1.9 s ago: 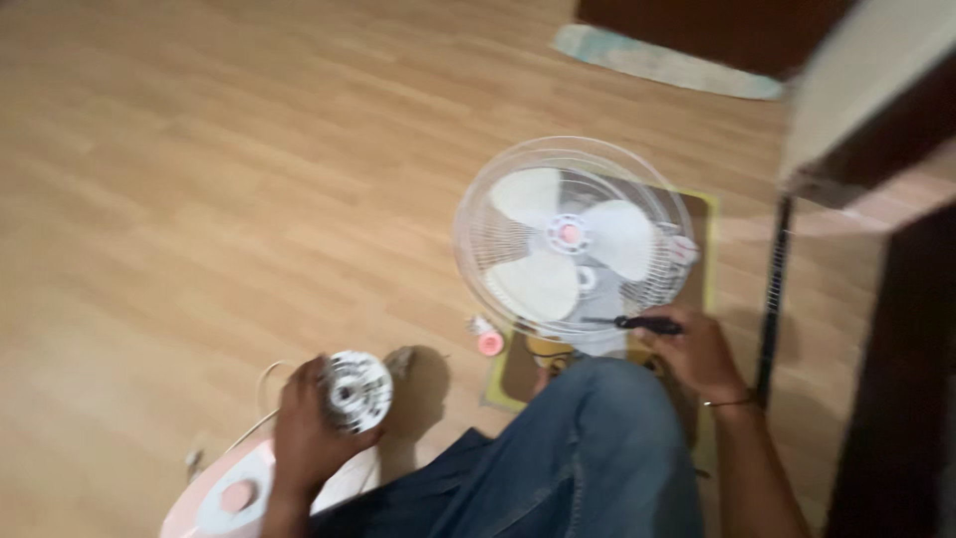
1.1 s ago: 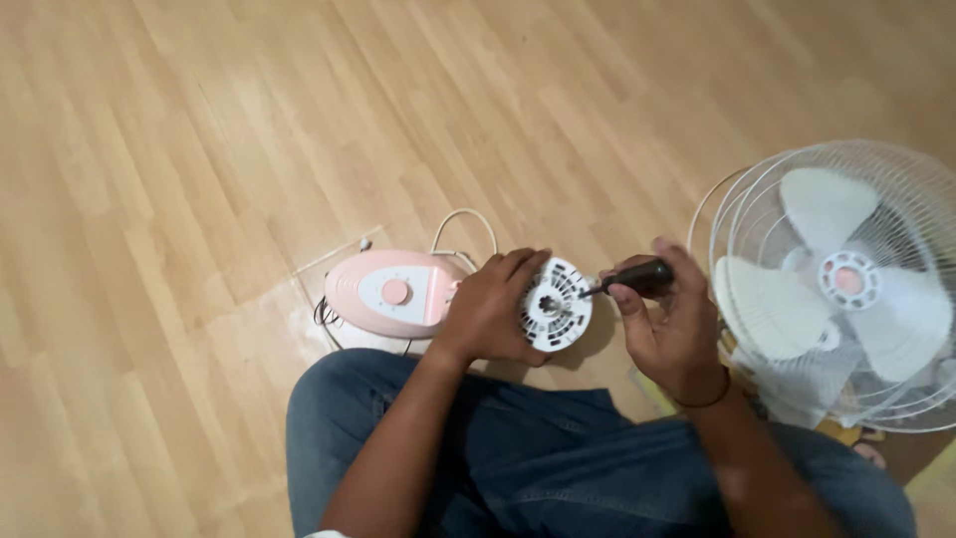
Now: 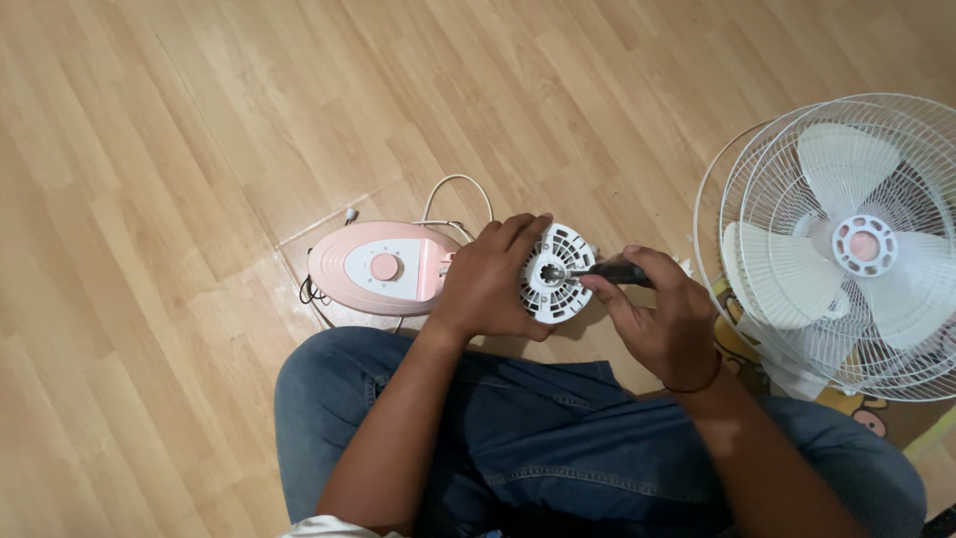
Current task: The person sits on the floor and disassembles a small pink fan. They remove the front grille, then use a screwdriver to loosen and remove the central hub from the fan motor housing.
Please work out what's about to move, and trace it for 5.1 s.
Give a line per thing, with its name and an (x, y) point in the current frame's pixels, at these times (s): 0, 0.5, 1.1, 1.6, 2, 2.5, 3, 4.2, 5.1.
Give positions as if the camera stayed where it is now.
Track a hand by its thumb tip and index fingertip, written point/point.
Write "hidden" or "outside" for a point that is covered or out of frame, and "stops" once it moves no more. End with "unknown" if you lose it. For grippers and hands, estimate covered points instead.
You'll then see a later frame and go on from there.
pink fan body with white motor housing: (556, 273) (552, 272) (555, 274) (555, 273) (554, 274) (562, 276) (578, 282) (580, 276) (585, 277)
black-handled screwdriver: (609, 273) (595, 279) (594, 277) (595, 273) (601, 270) (619, 263) (633, 261) (613, 257) (613, 248)
left hand: (544, 328)/(546, 215) (545, 325)/(544, 215) (544, 329)/(548, 218) (544, 329)/(545, 217) (544, 328)/(544, 219) (558, 330)/(554, 217) (589, 331)/(546, 231) (544, 267)/(578, 232) (597, 234)/(611, 222)
right hand: (586, 283)/(627, 251) (589, 293)/(589, 253) (605, 292)/(604, 253) (605, 278)/(611, 252) (613, 273)/(619, 248) (620, 269)/(636, 240) (636, 262)/(643, 234) (631, 264)/(618, 227) (631, 257)/(614, 236)

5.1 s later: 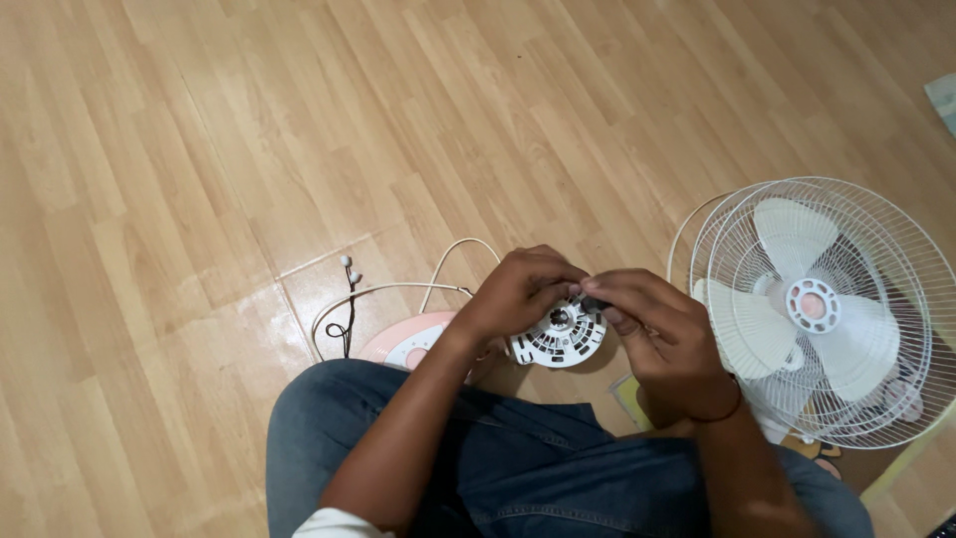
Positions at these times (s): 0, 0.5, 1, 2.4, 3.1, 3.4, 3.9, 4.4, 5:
black-handled screwdriver: (590, 302) (589, 301) (593, 304) (595, 313) (635, 303) (588, 335) stops
left hand: (573, 287)/(586, 277) (549, 300)/(594, 286) (552, 301)/(592, 286) (532, 302)/(587, 261) (547, 337)/(565, 287) stops
right hand: (606, 311)/(591, 291) (599, 314)/(595, 291) (591, 316)/(591, 292) (582, 321)/(581, 313) (621, 313)/(638, 282) (577, 350)/(586, 321) stops

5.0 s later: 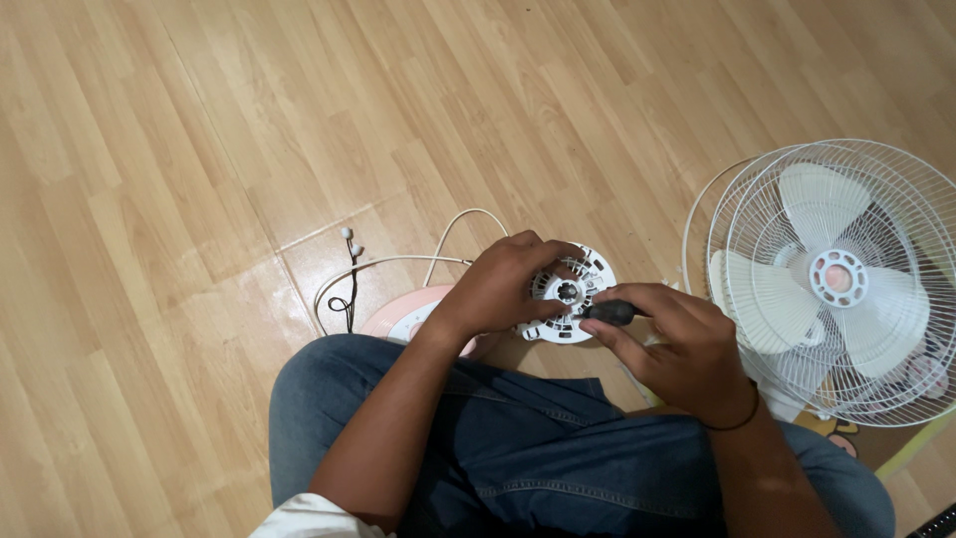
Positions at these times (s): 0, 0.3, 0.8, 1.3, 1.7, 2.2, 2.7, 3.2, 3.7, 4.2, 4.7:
pink fan body with white motor housing: (569, 293) (570, 294) (570, 293) (570, 293) (570, 294) (574, 299) (571, 297) (570, 297) (574, 296) (580, 279) (592, 268)
black-handled screwdriver: (605, 312) (593, 327) (590, 330) (591, 330) (586, 325) (591, 331) (589, 329) (599, 335) (600, 323) hidden hidden
left hand: (561, 310)/(578, 253) (559, 313)/(581, 256) (557, 311)/(574, 262) (559, 312)/(573, 263) (566, 331)/(595, 274) (575, 337)/(613, 272) (560, 323)/(596, 273) (562, 333)/(592, 295) (571, 334)/(596, 293) (583, 338)/(605, 269) (584, 339)/(613, 283)
right hand: (588, 328)/(605, 299) (582, 344)/(587, 317) (601, 352)/(573, 320) (608, 364)/(589, 335) (609, 350)/(592, 334) (594, 359)/(591, 329) (587, 362)/(582, 338) (597, 353)/(590, 334) (599, 348)/(596, 325) (584, 354)/(587, 327) (591, 357)/(590, 331)

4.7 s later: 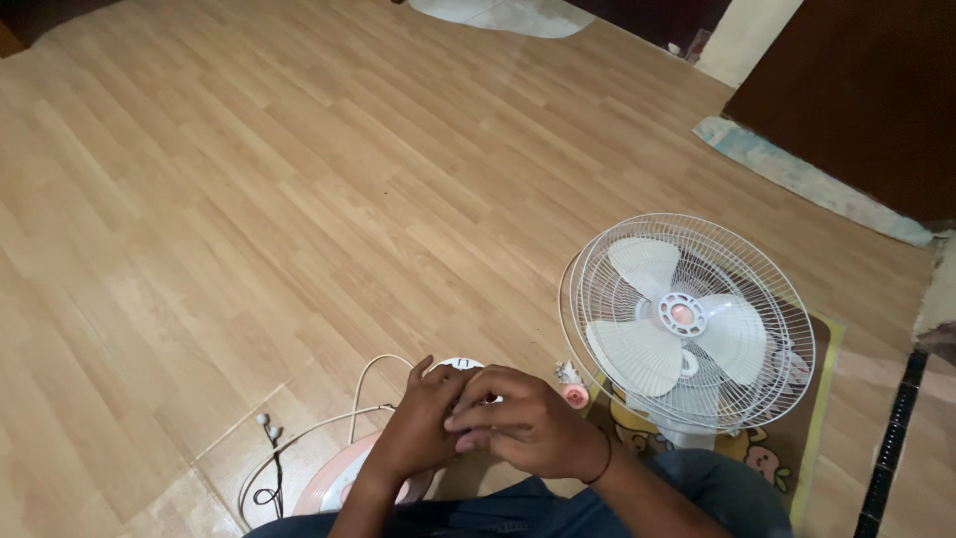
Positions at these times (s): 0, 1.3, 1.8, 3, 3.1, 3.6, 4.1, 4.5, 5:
pink fan body with white motor housing: (463, 374) (450, 396) (449, 395) (445, 399) (445, 401) (443, 403) (445, 398) (450, 396) (442, 399)
black-handled screwdriver: hidden (462, 405) (458, 407) (420, 378) (414, 382) (416, 380) (420, 389) (421, 377) (418, 377)
left hand: (480, 438)/(484, 379) (450, 427)/(454, 356) (429, 420)/(431, 380) (422, 390)/(427, 374) (423, 390)/(427, 374) (424, 390)/(424, 375) (441, 435)/(426, 349) (451, 452)/(420, 334) (431, 424)/(425, 363)
right hand: (463, 449)/(450, 427) (468, 412)/(454, 393) (461, 419)/(452, 393) (415, 393)/(419, 363) (415, 401)/(412, 371) (423, 400)/(406, 371) (431, 403)/(398, 384) (429, 392)/(413, 373) (428, 392)/(410, 370)

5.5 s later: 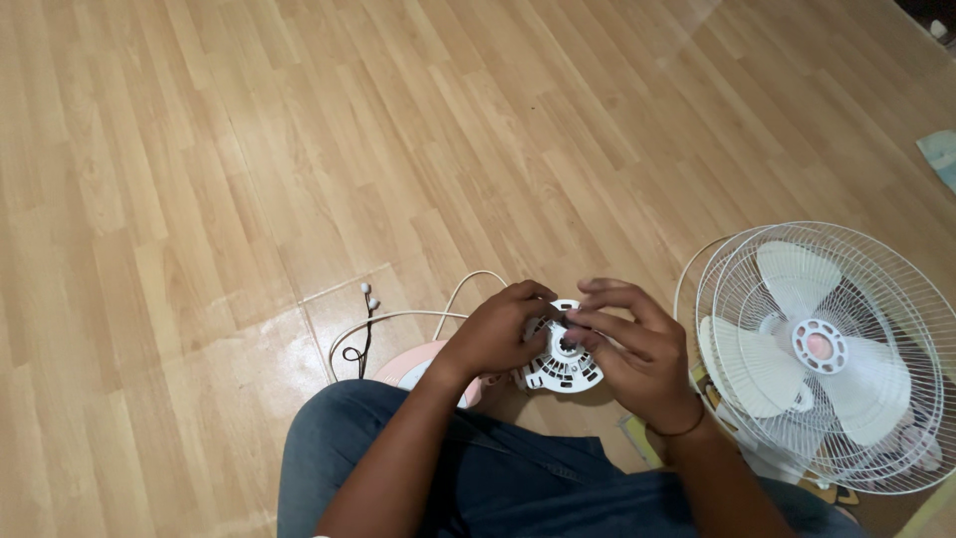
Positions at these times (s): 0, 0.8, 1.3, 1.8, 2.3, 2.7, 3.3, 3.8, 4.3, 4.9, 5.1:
black-handled screwdriver: (569, 320) (571, 316) (572, 317) (576, 314) (595, 317) (560, 341) (557, 342) (557, 341) (555, 342) (555, 360) (561, 346)
left hand: (543, 335)/(558, 317) (545, 337)/(554, 317) (547, 337)/(555, 314) (545, 338)/(556, 316) (532, 331)/(544, 308) (530, 349)/(538, 335) (528, 351)/(545, 342) stops
right hand: (563, 334)/(566, 304) (580, 331)/(578, 301) (572, 333)/(576, 307) (587, 320)/(578, 297) (594, 327)/(611, 300) (555, 353)/(560, 324) (552, 355)/(558, 328) (553, 355)/(559, 327) (547, 356)/(553, 329) (567, 362)/(541, 347) (557, 373)/(534, 344)

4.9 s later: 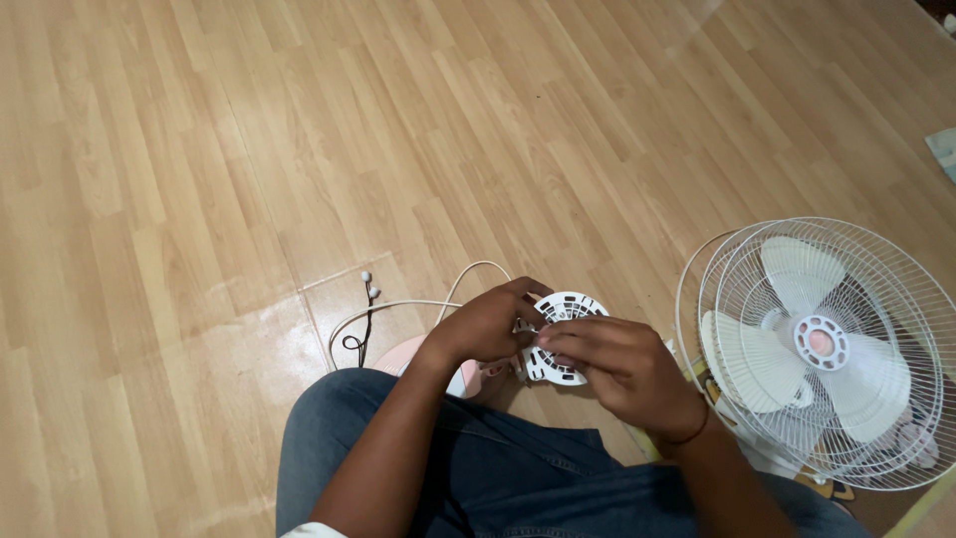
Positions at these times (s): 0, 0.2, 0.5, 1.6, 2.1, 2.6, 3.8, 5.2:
black-handled screwdriver: (562, 353) (568, 338) (563, 335) (560, 328) (567, 328) (569, 332) (565, 332) (621, 335)
left hand: (527, 343)/(553, 332) (528, 342)/(552, 330) (530, 343)/(554, 332) (566, 356)/(577, 293) (570, 361)/(578, 290) (529, 316)/(540, 287) (515, 317)/(515, 314) (544, 397)/(553, 291)
right hand: (573, 354)/(547, 339) (563, 365)/(540, 336) (586, 366)/(552, 344) (550, 346)/(553, 324) (562, 343)/(566, 315) (569, 347)/(566, 312) (561, 343)/(557, 313) (589, 339)/(598, 340)

